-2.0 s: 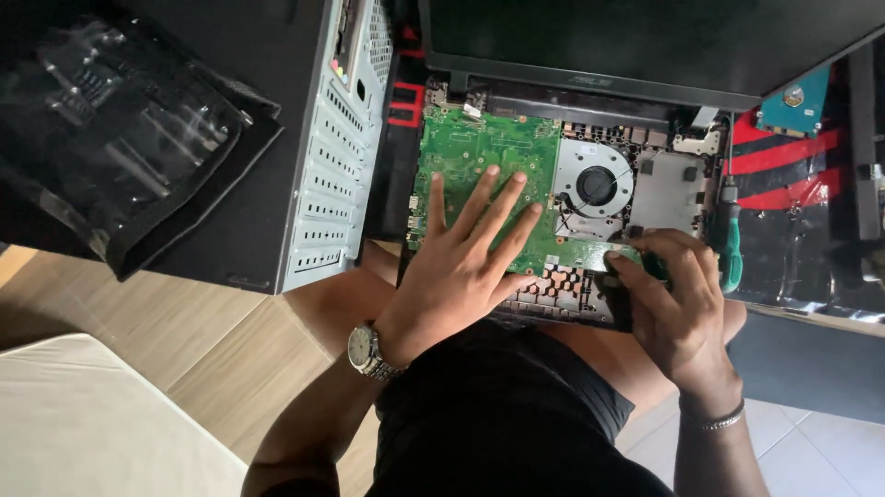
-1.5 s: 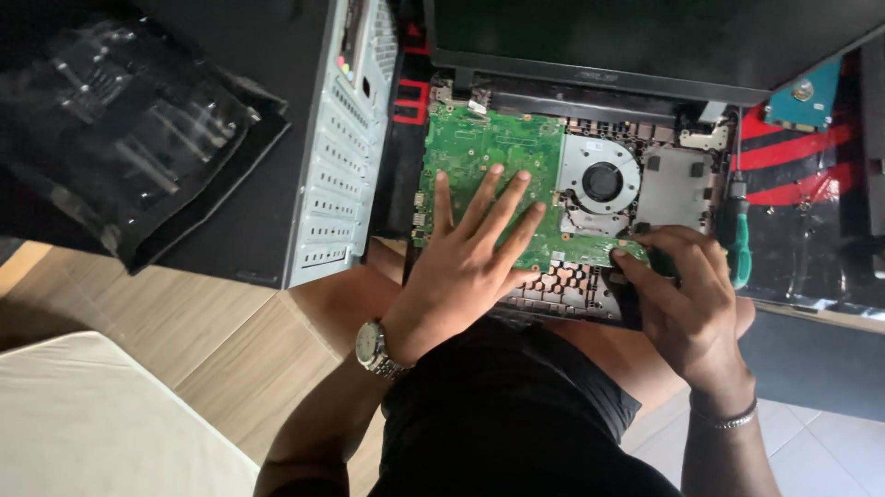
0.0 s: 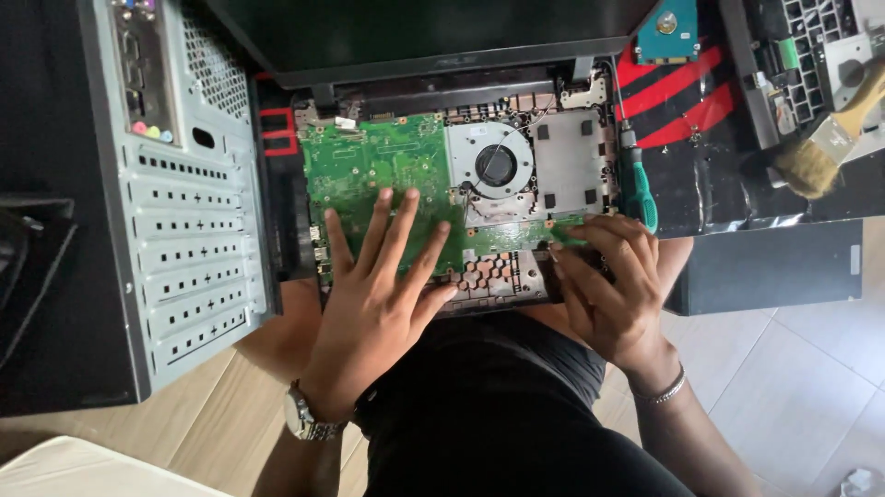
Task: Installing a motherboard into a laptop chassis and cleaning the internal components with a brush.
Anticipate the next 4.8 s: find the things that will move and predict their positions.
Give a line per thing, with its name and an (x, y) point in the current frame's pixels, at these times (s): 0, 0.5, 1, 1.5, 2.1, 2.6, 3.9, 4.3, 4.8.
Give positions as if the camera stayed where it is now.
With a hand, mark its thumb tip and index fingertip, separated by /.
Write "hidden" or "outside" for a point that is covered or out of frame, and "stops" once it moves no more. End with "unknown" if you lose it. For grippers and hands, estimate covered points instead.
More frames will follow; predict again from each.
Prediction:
thin black wire: (491, 157) (500, 144) (560, 131) (558, 136) (562, 143) (558, 143) (568, 141) stops
left hand: (460, 289)/(451, 220) (407, 311)/(396, 281) (385, 303)/(381, 292) (403, 308)/(386, 294) (387, 319)/(379, 307) (379, 319)/(377, 320) (386, 296)/(382, 306) (369, 290)/(368, 287) (351, 293)/(347, 293)
right hand: (561, 269)/(555, 250) (536, 182)/(494, 151) (552, 192)/(539, 188) (549, 198)/(537, 196) (556, 219)/(547, 216) (554, 214)/(539, 211) (572, 199)/(558, 199) stops

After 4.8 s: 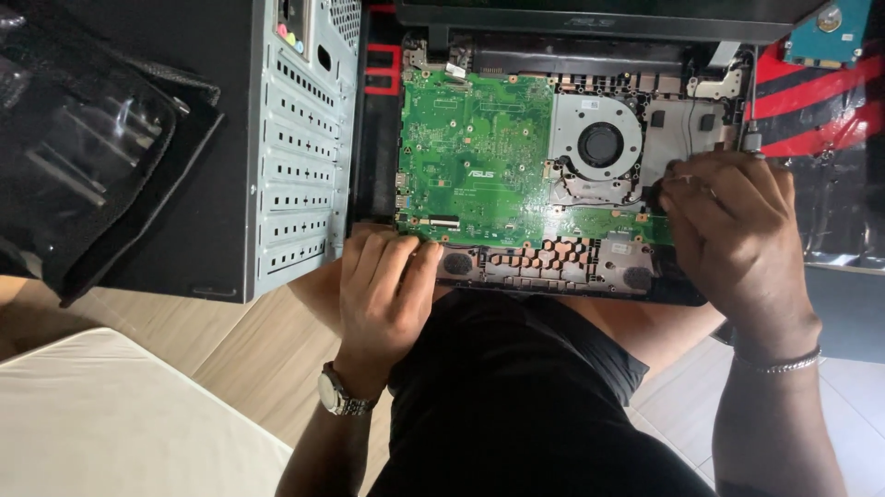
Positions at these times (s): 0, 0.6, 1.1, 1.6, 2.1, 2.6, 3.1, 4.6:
thin black wire: (690, 133) (684, 130) (683, 130) (678, 130) (677, 136) (687, 141) (690, 148) (731, 125)
left hand: (433, 243)/(434, 242) (430, 258)/(436, 242) (434, 255)/(436, 238) (423, 248)/(428, 237) (422, 244)/(427, 241) (458, 258)/(459, 247) (595, 245)/(615, 213) (626, 223)/(646, 186)
right hand: (678, 195)/(669, 190) (673, 196)/(661, 194) (670, 193)/(660, 191) (673, 183)/(664, 196) (670, 194)/(658, 195) (674, 205)/(661, 186) (686, 208)/(681, 194) (712, 148)/(729, 140)

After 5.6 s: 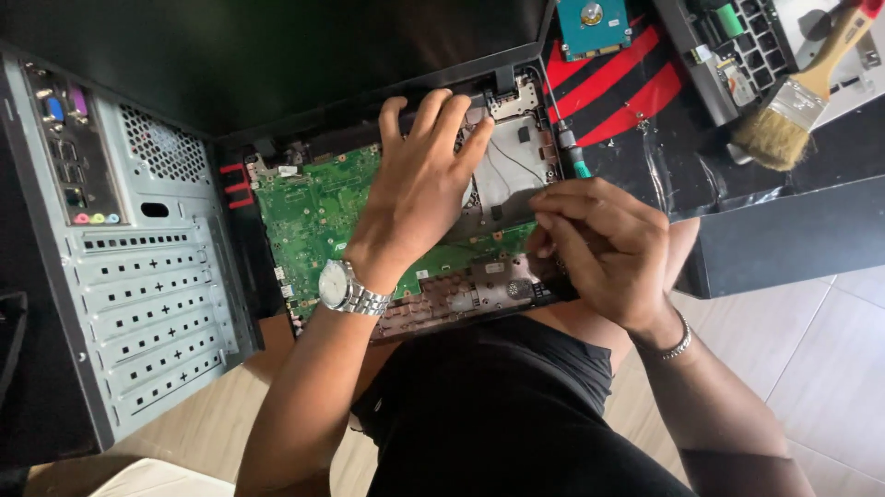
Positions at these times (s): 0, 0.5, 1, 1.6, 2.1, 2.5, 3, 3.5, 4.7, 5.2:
green-handled screwdriver: (573, 152) (573, 152) (573, 152) (573, 152) (564, 157) (601, 148) (741, 139) (760, 31) (736, 40) (736, 40)
thin black wire: (514, 168) (532, 156) (574, 151) (636, 129) (636, 129) (636, 129) (636, 129) (636, 129) (545, 115) (544, 110)
left hand: (453, 154)/(483, 117) (455, 154)/(486, 117) (469, 149)/(488, 119) (468, 156)/(497, 116) (468, 155)/(499, 115) (468, 156)/(498, 114) (468, 155)/(496, 114) (475, 152)/(499, 113) (476, 155)/(492, 119) (481, 154)/(501, 112)
right hand: (549, 220)/(536, 212) (597, 209)/(598, 192) (635, 182)/(637, 169) (666, 149)/(679, 155) (558, 208)/(582, 186) (613, 192)/(623, 172) (807, 192)/(817, 159) (749, 80)/(777, 62) (542, 110)/(552, 113) (548, 109)/(552, 108)

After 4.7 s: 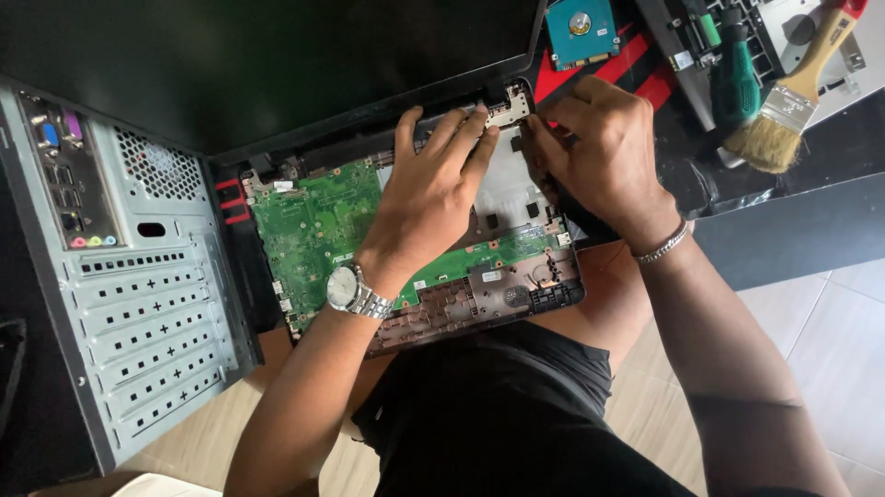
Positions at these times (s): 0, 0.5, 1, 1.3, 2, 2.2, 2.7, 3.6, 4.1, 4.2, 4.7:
thin black wire: (542, 124) (540, 120) (537, 120) (528, 122) (511, 132) (515, 136) (527, 170) (545, 201) (551, 212) stops
left hand: (475, 164)/(490, 129) (479, 163)/(499, 122) (476, 165)/(492, 122) (478, 161)/(492, 122) (485, 161)/(490, 128) (480, 166)/(497, 122) (482, 161)/(495, 121) (475, 168)/(518, 127) (480, 162)/(514, 126) (480, 163)/(512, 124) (519, 180)/(511, 161)
right hand: (538, 119)/(548, 122) (544, 118)/(548, 117) (535, 117)/(536, 105) (531, 120)/(534, 113) (520, 132)/(535, 131) (532, 129)/(541, 136) (546, 188)/(536, 179) (555, 215)/(550, 216) (560, 253)/(558, 239) (567, 254)/(562, 243) (574, 274)/(569, 254)

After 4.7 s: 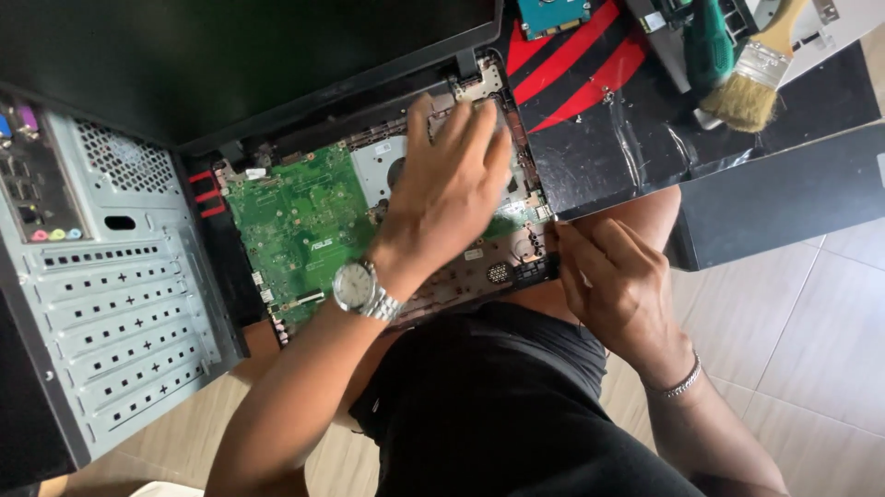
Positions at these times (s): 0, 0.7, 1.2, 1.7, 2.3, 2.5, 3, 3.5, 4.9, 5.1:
thin black wire: (536, 182) (536, 182) (539, 188) (541, 195) (542, 198) (543, 199) (548, 201) (547, 196) (549, 189) (550, 189)
left hand: (507, 151)/(498, 131) (531, 223)/(518, 201) (525, 231)/(523, 202) (525, 228)/(521, 202) (538, 228)/(522, 200) (541, 229)/(527, 197) (534, 224)/(541, 163) (535, 228)/(531, 172) (544, 217)/(526, 136) (550, 217)/(530, 135)
right hand: (566, 244)/(559, 223) (567, 255)/(558, 219) (561, 259)/(547, 229) (553, 268)/(546, 232) (547, 268)/(545, 237) (545, 276)/(544, 248) (542, 273)/(542, 246) (547, 265)/(542, 243) (550, 275)/(544, 253) (552, 273)/(544, 250)

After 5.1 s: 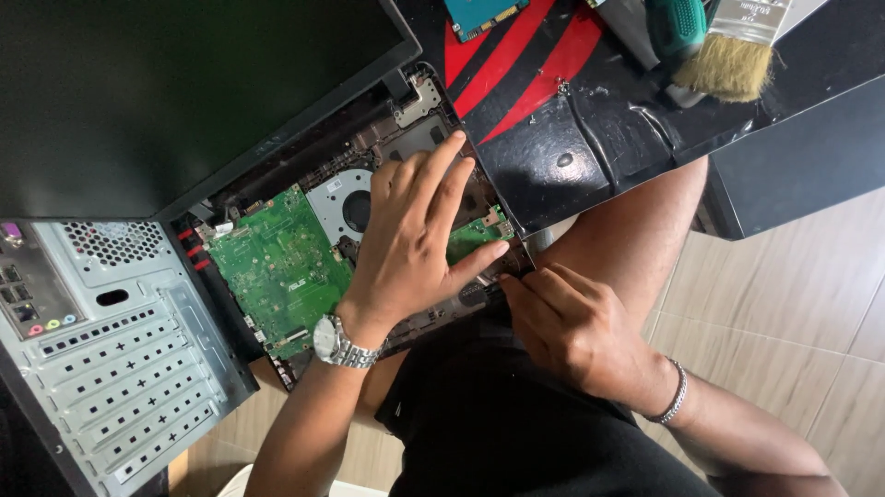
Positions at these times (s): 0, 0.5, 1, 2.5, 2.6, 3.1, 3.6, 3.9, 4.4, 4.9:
left hand: (509, 239)/(473, 155) (479, 200)/(465, 192) (466, 184)/(470, 168) (502, 245)/(473, 197) (498, 249)/(474, 197) (492, 250)/(464, 203) (481, 246)/(458, 213) (470, 244)/(462, 212) (491, 257)/(468, 207) (487, 276)/(466, 171)
right hand: (518, 299)/(504, 277) (520, 299)/(505, 278) (522, 299)/(509, 282) (512, 306)/(496, 272) (503, 312)/(489, 288) (454, 376)/(436, 345) (463, 345)/(452, 332) (480, 326)/(474, 315) (494, 298)/(475, 255) (498, 297)/(488, 264)

